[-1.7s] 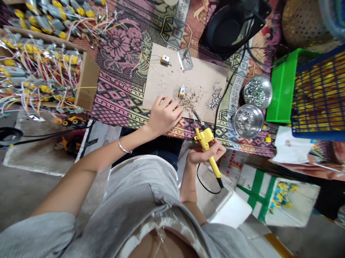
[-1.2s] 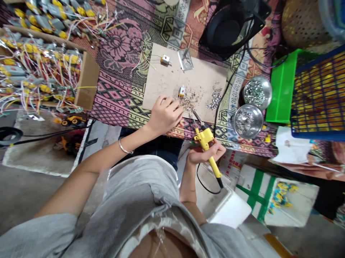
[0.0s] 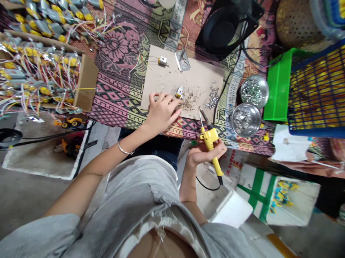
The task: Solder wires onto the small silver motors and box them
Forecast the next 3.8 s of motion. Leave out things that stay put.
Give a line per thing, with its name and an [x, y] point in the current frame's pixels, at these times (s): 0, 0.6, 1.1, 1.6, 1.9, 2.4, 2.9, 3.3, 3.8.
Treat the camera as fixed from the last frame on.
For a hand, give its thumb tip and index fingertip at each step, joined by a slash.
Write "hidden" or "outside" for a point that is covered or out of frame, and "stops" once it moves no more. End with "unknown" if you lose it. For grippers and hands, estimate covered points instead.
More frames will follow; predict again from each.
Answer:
yellow soldering gun: [211, 140] [222, 135] [222, 137] [222, 137] [222, 137] [222, 138] [222, 138] [217, 136] [211, 136]
left hand: [180, 108]/[181, 105] [182, 109]/[182, 109] [184, 107]/[183, 109] [185, 106]/[185, 109] [185, 108]/[186, 106] [187, 108]/[188, 107] [184, 109]/[187, 106] [176, 107]/[178, 107] [179, 108]/[180, 111]
right hand: [222, 145]/[215, 141] [236, 143]/[228, 138] [237, 144]/[228, 138] [236, 142]/[228, 138] [237, 143]/[228, 138] [236, 143]/[228, 139] [235, 143]/[227, 139] [230, 141]/[223, 140] [226, 139]/[220, 138]

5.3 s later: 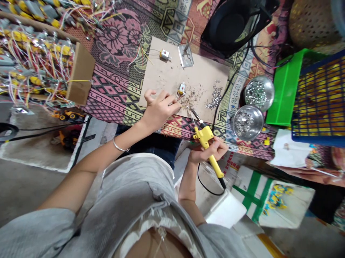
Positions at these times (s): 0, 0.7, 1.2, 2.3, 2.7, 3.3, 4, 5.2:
yellow soldering gun: [205, 138] [202, 137] [198, 139] stops
right hand: [219, 143]/[213, 144] [214, 142]/[210, 142] [206, 145]/[205, 143] [203, 144]/[203, 142] stops

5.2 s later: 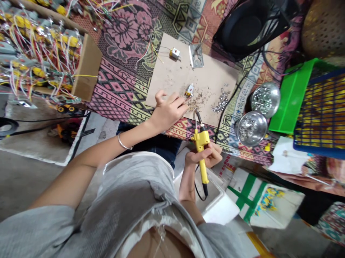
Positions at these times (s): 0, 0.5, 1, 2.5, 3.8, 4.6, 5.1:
yellow soldering gun: [202, 143] [203, 143] [208, 141] [206, 142] [206, 141] [215, 143] [223, 133]
right hand: [208, 150]/[207, 148] [212, 151]/[208, 150] [220, 150]/[212, 151] [217, 148]/[211, 149] [217, 146]/[211, 149] [232, 151]/[222, 153] [240, 137]/[230, 137]

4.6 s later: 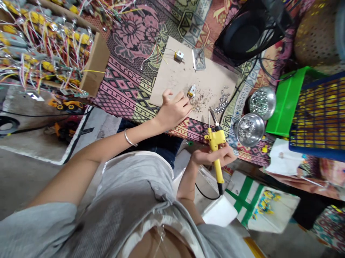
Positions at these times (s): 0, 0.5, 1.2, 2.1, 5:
yellow soldering gun: [216, 142] [223, 133] [222, 133] [220, 132] hidden
left hand: [190, 107]/[188, 111] [191, 107]/[187, 110] [189, 109]/[192, 106] [172, 109]/[178, 114] outside/[4, 47]
right hand: [232, 149]/[222, 152] [239, 136]/[230, 136] [240, 140]/[229, 139] [237, 138]/[224, 135] unknown

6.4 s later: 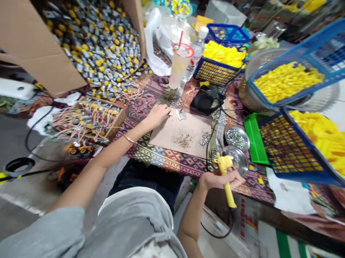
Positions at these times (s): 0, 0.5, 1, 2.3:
yellow soldering gun: [224, 166] [228, 166] [230, 169] [229, 168]
small silver motor with wires: [169, 113] [174, 123] [179, 133] [179, 133]
left hand: [168, 116]/[170, 113] [194, 132]/[195, 131] [202, 127]/[206, 128] [203, 137]/[204, 137]
right hand: [236, 171]/[230, 173] [239, 173]/[234, 174] [242, 178]/[235, 175] [240, 175]/[235, 176]

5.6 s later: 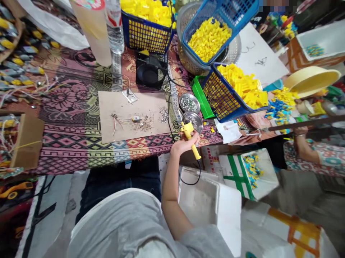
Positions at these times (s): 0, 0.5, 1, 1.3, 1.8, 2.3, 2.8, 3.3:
yellow soldering gun: hidden [188, 130] [185, 128] [184, 128] [183, 127] stops

